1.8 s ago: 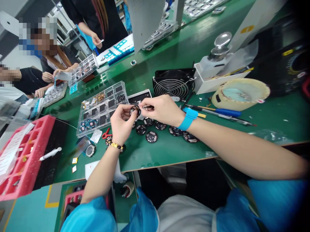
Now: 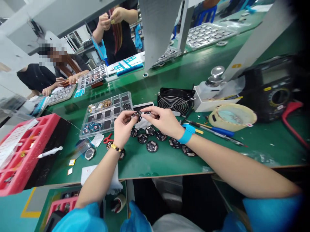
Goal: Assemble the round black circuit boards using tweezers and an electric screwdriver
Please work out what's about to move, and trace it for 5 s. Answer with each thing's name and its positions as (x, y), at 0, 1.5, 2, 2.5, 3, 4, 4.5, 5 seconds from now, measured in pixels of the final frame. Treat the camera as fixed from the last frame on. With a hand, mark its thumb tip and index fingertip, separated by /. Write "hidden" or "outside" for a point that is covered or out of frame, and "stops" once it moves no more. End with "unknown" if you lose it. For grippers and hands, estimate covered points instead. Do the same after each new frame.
left hand: (138, 117)/(136, 114) (139, 118)/(138, 114) (140, 118)/(139, 113) (139, 118)/(139, 113) (140, 118)/(140, 114) (138, 119)/(140, 114) (140, 120)/(141, 116) (141, 118)/(140, 113)
right hand: (142, 116)/(140, 113) (144, 116)/(143, 117) (144, 115)/(140, 117) (144, 116)/(140, 117) (145, 117)/(143, 120) (142, 116)/(145, 122) (146, 120)/(144, 123) (145, 115)/(148, 122)

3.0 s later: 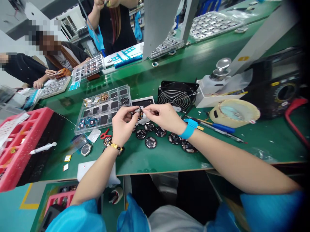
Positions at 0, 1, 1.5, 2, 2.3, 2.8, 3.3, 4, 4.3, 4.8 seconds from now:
round black circuit board: (138, 114) (137, 114) (139, 116) (139, 113) (139, 113) (140, 116) (139, 115) (138, 116) (140, 119) (141, 122)
black tweezers with metal tips: (153, 112) (153, 112) (153, 115) (155, 109) (155, 108) (156, 111) (154, 114) (153, 118) (153, 121) (152, 124)
left hand: (139, 113)/(140, 108) (138, 114)/(140, 109) (140, 115)/(141, 111) (140, 113)/(139, 107) (141, 113)/(140, 107) (142, 115)/(142, 109) (140, 114)/(140, 108) (139, 115)/(140, 110) (140, 118)/(143, 114) (141, 121)/(145, 117)
right hand: (145, 112)/(142, 115) (142, 111)/(144, 117) (146, 115)/(144, 118) (144, 109)/(148, 117) (140, 110)/(144, 115) (144, 110)/(147, 117) (148, 113)/(141, 114) (147, 119)/(141, 114) (149, 122)/(143, 118) (148, 124)/(146, 122)

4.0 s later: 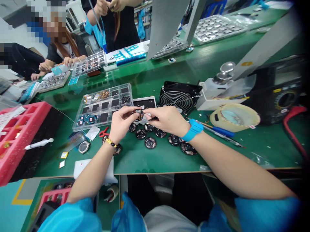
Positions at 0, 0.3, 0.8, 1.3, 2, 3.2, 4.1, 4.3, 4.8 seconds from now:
round black circuit board: (139, 115) (141, 119) (141, 121) (140, 119) (141, 120) (138, 115) (139, 115) stops
black tweezers with metal tips: (154, 118) (154, 121) (152, 124) (154, 120) (152, 122) (150, 125) (156, 112) (153, 114) (154, 112)
left hand: (140, 114)/(142, 109) (141, 118)/(145, 114) (142, 121)/(146, 117) (142, 119)/(145, 114) (141, 119)/(148, 114) (139, 114)/(141, 109) (141, 115)/(136, 107) (144, 117)/(139, 108) (143, 115)/(139, 109)
right hand: (147, 119)/(142, 113) (149, 122)/(144, 117) (149, 124)/(147, 122) (148, 121)/(144, 118) (149, 121)/(149, 120) (146, 125)/(145, 126) (146, 110)/(144, 107) (142, 116)/(140, 113) (144, 112)/(144, 113)

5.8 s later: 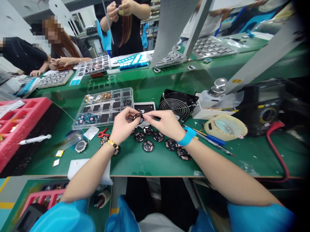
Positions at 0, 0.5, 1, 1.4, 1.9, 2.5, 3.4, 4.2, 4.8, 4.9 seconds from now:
round black circuit board: (139, 119) (138, 120) (140, 121) (141, 118) (140, 116) (139, 116) (140, 115) (139, 116) (137, 112) (134, 110)
black tweezers with metal tips: (155, 118) (154, 118) (153, 121) (156, 114) (155, 112) (154, 116) (153, 121) (153, 125) (153, 121) (152, 122)
left hand: (141, 119)/(138, 116) (141, 120)/(138, 117) (144, 121)/(140, 118) (144, 118)/(139, 116) (143, 116)/(137, 115) (143, 116)/(137, 113) (140, 116)/(138, 113) (142, 117)/(139, 112) (134, 112)/(137, 109) (133, 110)/(135, 108)
right hand: (145, 117)/(142, 118) (145, 117)/(143, 119) (148, 120)/(145, 121) (145, 112)/(147, 120) (144, 112)/(144, 117) (146, 114)/(144, 114) (144, 121)/(144, 121) (142, 126)/(142, 126) (145, 121)/(144, 121) (144, 123)/(143, 123)

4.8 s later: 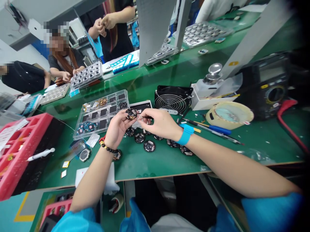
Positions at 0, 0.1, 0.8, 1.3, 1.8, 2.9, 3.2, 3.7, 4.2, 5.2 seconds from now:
round black circuit board: (131, 114) (128, 113) (117, 109) (130, 120) (104, 106) (125, 108) (123, 109) (129, 111) (133, 111) (134, 110)
black tweezers with metal tips: (149, 121) (148, 122) (150, 117) (149, 116) (148, 114) (142, 144) (143, 140) (157, 112) (158, 111) (156, 113)
left hand: (128, 115)/(131, 111) (127, 113)/(129, 111) (118, 109)/(117, 107) (130, 120)/(131, 118) (106, 104)/(106, 101) (128, 107)/(124, 104) (127, 109)/(124, 104) (133, 112)/(130, 106) (140, 117)/(134, 103) (140, 116)/(133, 103)
right hand: (141, 122)/(140, 122) (140, 124)/(139, 124) (141, 121)/(141, 121) (140, 118)/(141, 119) (140, 116)/(141, 118) (133, 133)/(132, 142) (132, 148)/(135, 150) (142, 113)/(138, 111) (143, 111)/(138, 110) (144, 112)/(139, 111)

